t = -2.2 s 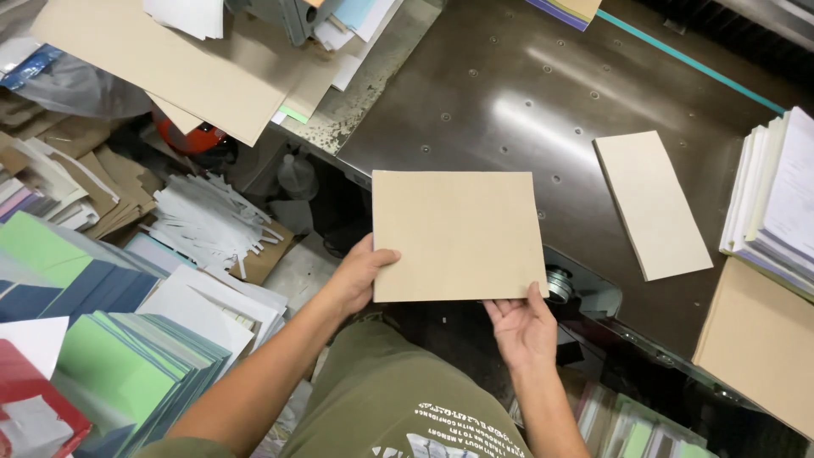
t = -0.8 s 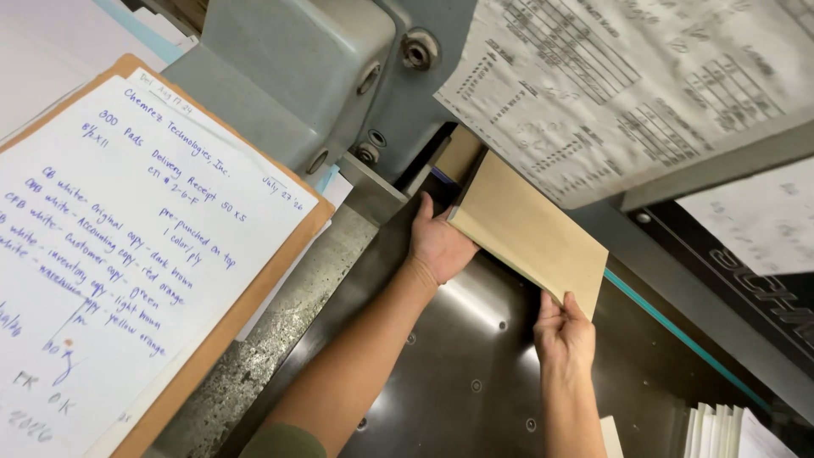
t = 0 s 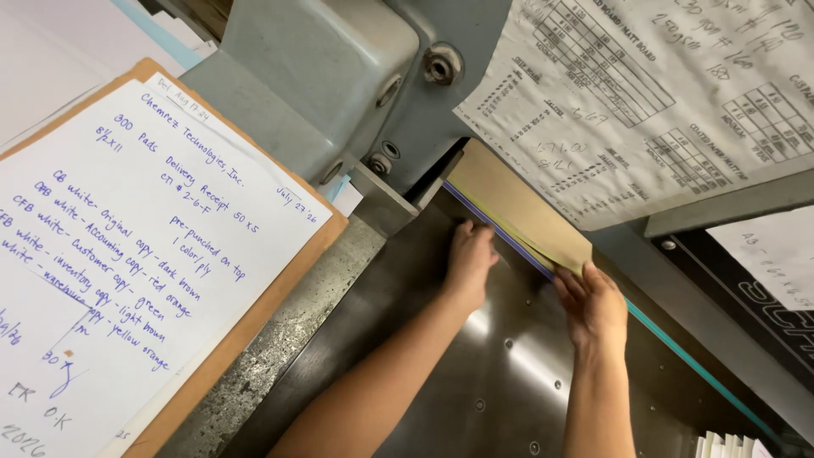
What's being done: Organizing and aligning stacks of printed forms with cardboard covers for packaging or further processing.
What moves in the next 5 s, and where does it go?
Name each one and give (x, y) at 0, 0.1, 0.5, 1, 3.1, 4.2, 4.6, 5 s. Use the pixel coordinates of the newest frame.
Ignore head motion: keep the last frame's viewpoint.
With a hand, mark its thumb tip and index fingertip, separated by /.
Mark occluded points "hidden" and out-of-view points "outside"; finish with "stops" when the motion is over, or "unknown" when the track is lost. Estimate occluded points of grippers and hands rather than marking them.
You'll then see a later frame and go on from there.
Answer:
paper stack with tan cardboard cover: (519, 206) (519, 199) (504, 198) (514, 207) stops
left hand: (487, 222)/(482, 214) (505, 218)/(492, 210) (501, 209)/(490, 220) outside outside outside outside outside
right hand: (592, 263)/(584, 258) (591, 265)/(589, 261) (574, 259)/(560, 252) outside/(499, 423) outside outside outside outside

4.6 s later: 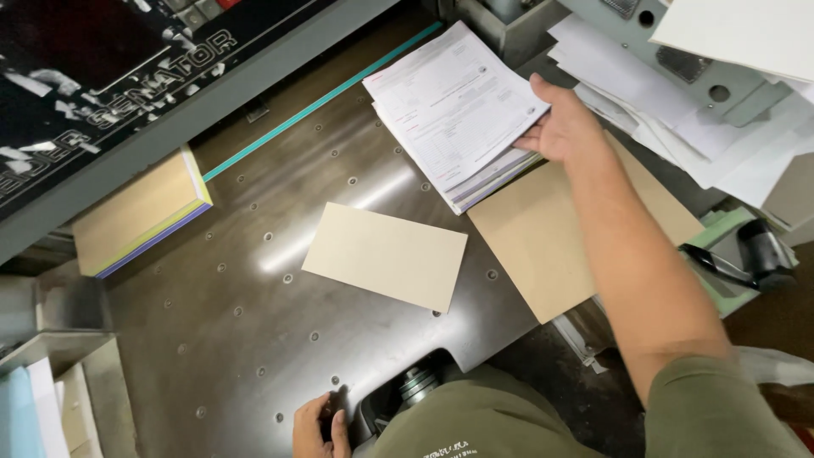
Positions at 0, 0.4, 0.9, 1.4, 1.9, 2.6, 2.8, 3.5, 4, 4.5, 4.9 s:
batch of white printed forms: (455, 102) (459, 79) (310, 251) (258, 372) (198, 364) (179, 347) (170, 349) (171, 345) (152, 346) (177, 362) (175, 359)
brown cardboard cover sheet: (560, 232) (560, 232) (560, 232) (560, 232) (560, 232) (560, 232) (560, 232) (560, 232) (560, 232) (560, 232) (547, 190)
left hand: (339, 410)/(325, 395) (326, 374)/(323, 359) (313, 319)/(310, 299) (224, 413)/(234, 402) (308, 370)/(279, 332) (258, 348)/(241, 317) (251, 349)/(230, 322) (241, 346)/(224, 312) (240, 355)/(222, 310) (281, 375)/(274, 343) (285, 371)/(278, 341)
right hand: (533, 79)/(516, 95) (528, 116)/(533, 94) (389, 295)/(392, 278) (346, 282)/(327, 302) (322, 307)/(307, 318) (307, 315)/(301, 310) (309, 323)/(308, 313) (319, 315)/(314, 310) (332, 316)/(324, 304) (498, 240)/(520, 210) (515, 227)/(528, 213)

